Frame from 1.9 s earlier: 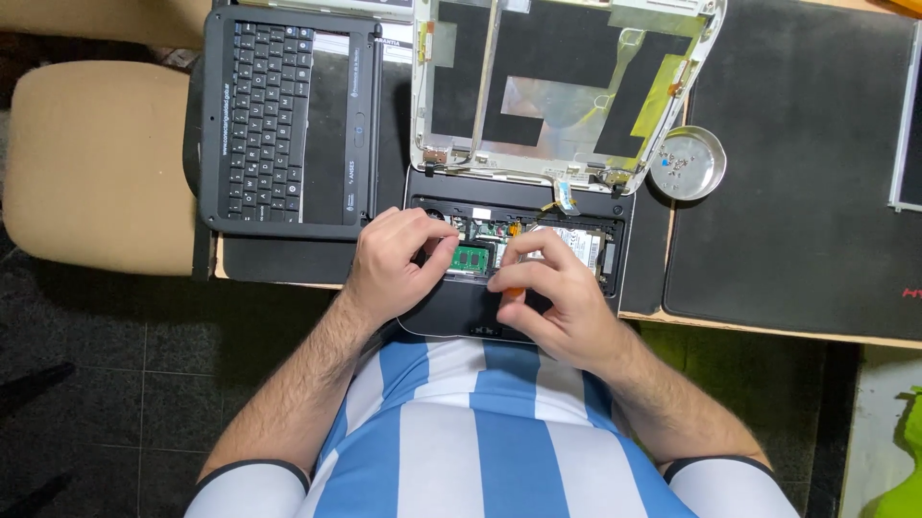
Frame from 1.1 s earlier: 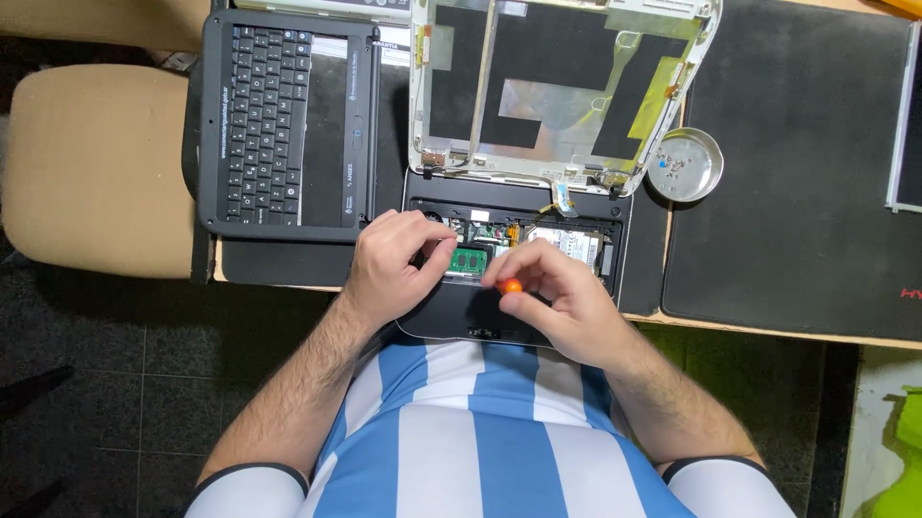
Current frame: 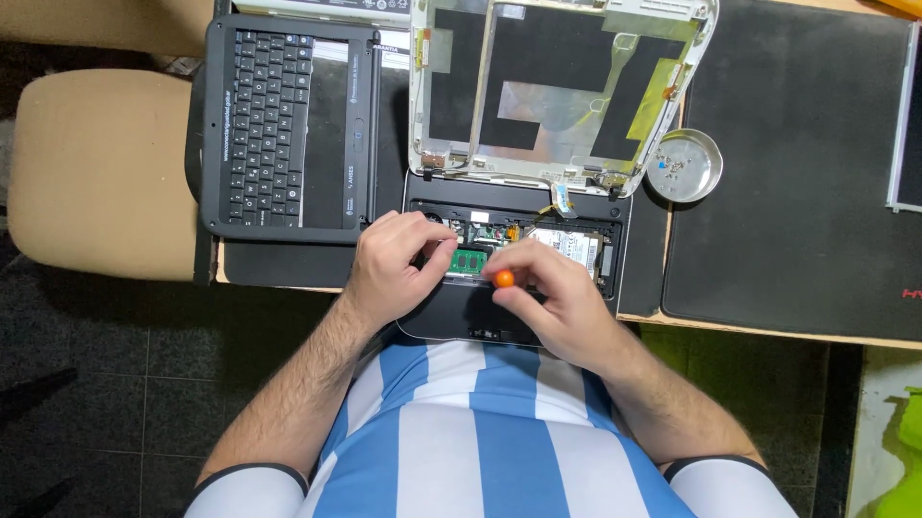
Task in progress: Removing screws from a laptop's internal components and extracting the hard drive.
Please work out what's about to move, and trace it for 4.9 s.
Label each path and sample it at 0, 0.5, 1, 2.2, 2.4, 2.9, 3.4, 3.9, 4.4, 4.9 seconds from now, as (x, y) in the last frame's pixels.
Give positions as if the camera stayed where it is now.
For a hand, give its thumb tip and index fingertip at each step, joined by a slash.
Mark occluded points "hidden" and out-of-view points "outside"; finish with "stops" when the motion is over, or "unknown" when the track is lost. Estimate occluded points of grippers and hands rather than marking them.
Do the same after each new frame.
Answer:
orange-red screwdriver: (503, 279) (526, 266) (547, 256) (785, 190) (798, 197) (718, 231) (706, 225) (649, 282) (630, 296) (633, 288)
right hand: (493, 287)/(489, 263) (509, 273)/(507, 243) (540, 259)/(547, 234) (768, 172)/(767, 173) (784, 180)/(772, 176) (697, 226)/(675, 226) (686, 223)/(728, 196) (616, 272)/(640, 270) (599, 289)/(627, 289) (620, 293)/(638, 265)

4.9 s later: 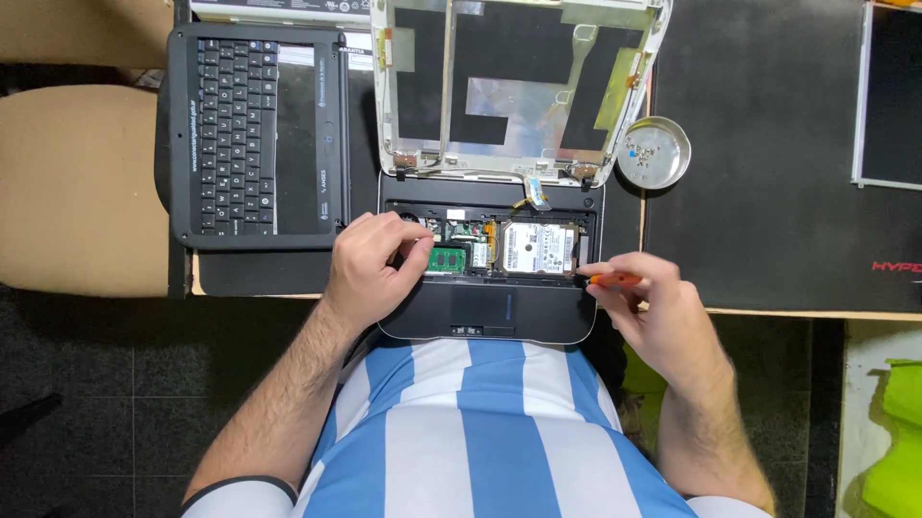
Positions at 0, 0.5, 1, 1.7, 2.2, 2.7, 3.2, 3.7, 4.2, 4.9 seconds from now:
orange-red screwdriver: (611, 279) (616, 282) (616, 284) (618, 285) (621, 291) (612, 285) (637, 275) (734, 178) (773, 179) (709, 198)
left hand: (431, 234)/(430, 241) (432, 234)/(429, 242) (431, 235)/(429, 243) (432, 234)/(430, 242) (431, 233)/(430, 242) (429, 235)/(429, 242) (430, 234)/(431, 240) (430, 233)/(431, 239) (414, 237)/(419, 222) (393, 263)/(369, 174)
right hand: (598, 285)/(614, 256) (641, 287)/(626, 254) (645, 280)/(614, 263) (651, 271)/(606, 277) (619, 293)/(621, 275) (632, 283)/(602, 279) (633, 276)/(634, 259) (704, 163)/(720, 163) (747, 162)/(752, 164) (676, 187)/(679, 186)

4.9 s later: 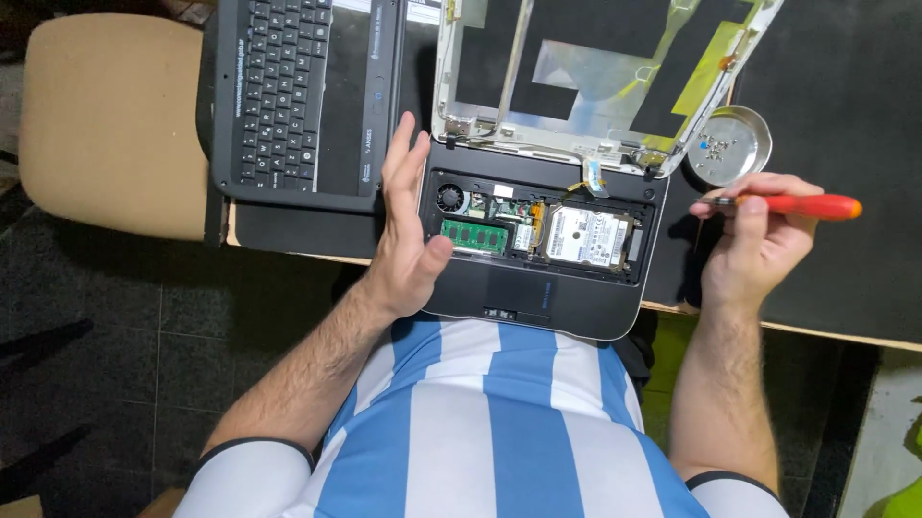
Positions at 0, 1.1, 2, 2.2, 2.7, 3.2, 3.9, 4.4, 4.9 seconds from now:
orange-red screwdriver: (789, 206) (737, 219) (738, 246) (736, 240) (769, 248) (763, 240) (732, 225) (461, 146) (466, 149)
left hand: (442, 240)/(425, 141) (467, 198)/(431, 125) (378, 254)/(405, 146) (375, 242)/(415, 141) (364, 235)/(396, 137) (370, 224)/(402, 141) (439, 218)/(427, 170) (429, 209)/(431, 196) (425, 208)/(436, 190)
right hand: (753, 190)/(755, 189) (708, 205)/(733, 198) (712, 230)/(738, 223) (708, 222)/(740, 219) (768, 238)/(792, 228) (753, 225)/(780, 218) (704, 207)/(735, 203) (455, 164)/(455, 111) (457, 164)/(468, 116)

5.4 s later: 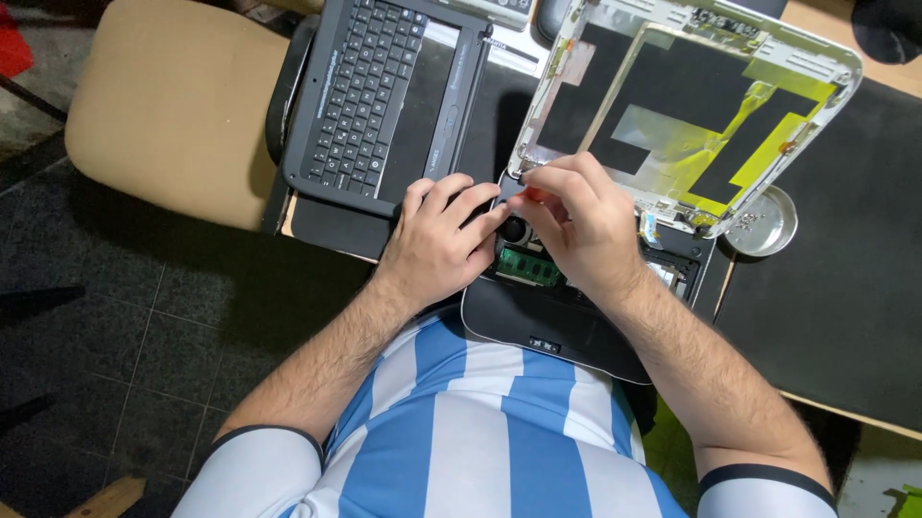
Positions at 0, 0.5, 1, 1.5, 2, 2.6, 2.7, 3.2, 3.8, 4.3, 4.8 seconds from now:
orange-red screwdriver: (534, 194) (534, 191) (532, 185) (537, 183) (533, 190) (538, 176) (544, 173) (656, 195) (888, 240) (842, 233) (517, 245)
right hand: (516, 196)/(525, 173) (528, 191)/(515, 170) (542, 178)/(514, 165) (549, 180)/(541, 162) (548, 173)/(523, 177) (525, 185)/(523, 157) (536, 177)/(531, 148) (673, 201)/(671, 164) (871, 226)/(863, 221) (810, 216)/(807, 217) (505, 252)/(504, 218)

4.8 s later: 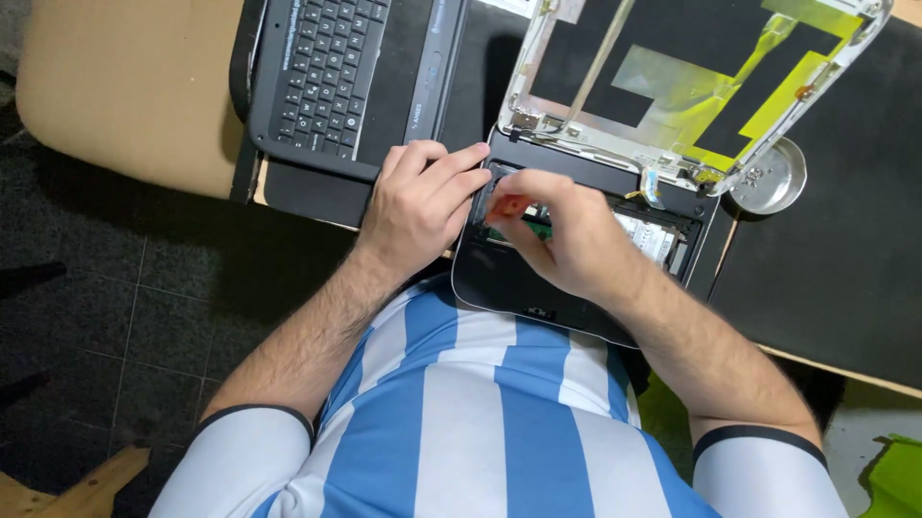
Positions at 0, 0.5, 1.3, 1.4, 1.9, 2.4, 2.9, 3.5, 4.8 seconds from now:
orange-red screwdriver: (509, 209) (502, 223) (500, 221) (506, 223) (508, 230) (497, 230) (504, 240) (505, 222) (890, 215)
right hand: (496, 217)/(494, 179) (493, 231)/(491, 202) (523, 208)/(480, 212) (523, 214)/(490, 197) (499, 245)/(494, 219) (513, 221)/(473, 238) (496, 255)/(488, 217) (504, 237)/(478, 195) (872, 186)/(872, 193)

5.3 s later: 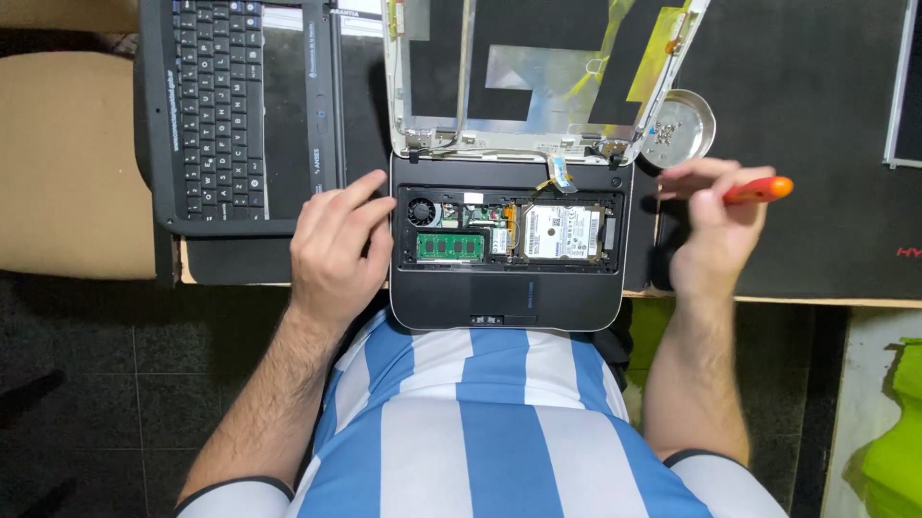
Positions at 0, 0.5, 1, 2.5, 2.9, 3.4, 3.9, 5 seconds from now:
orange-red screwdriver: (742, 193) (694, 236) (701, 249) (710, 232) (667, 308) (658, 338) (658, 337) (633, 366)
left hand: (378, 211)/(389, 203) (400, 239)/(390, 151) (336, 271)/(373, 171) (378, 207)/(392, 156) (489, 332)/(467, 243) (486, 312)/(468, 233) stops
right hand: (700, 191)/(712, 201) (676, 234)/(661, 236) (715, 267)/(670, 248) (684, 214)/(656, 198) (635, 296)/(628, 304) (615, 326)/(642, 329) (618, 326)/(648, 329) (584, 352)/(621, 356)

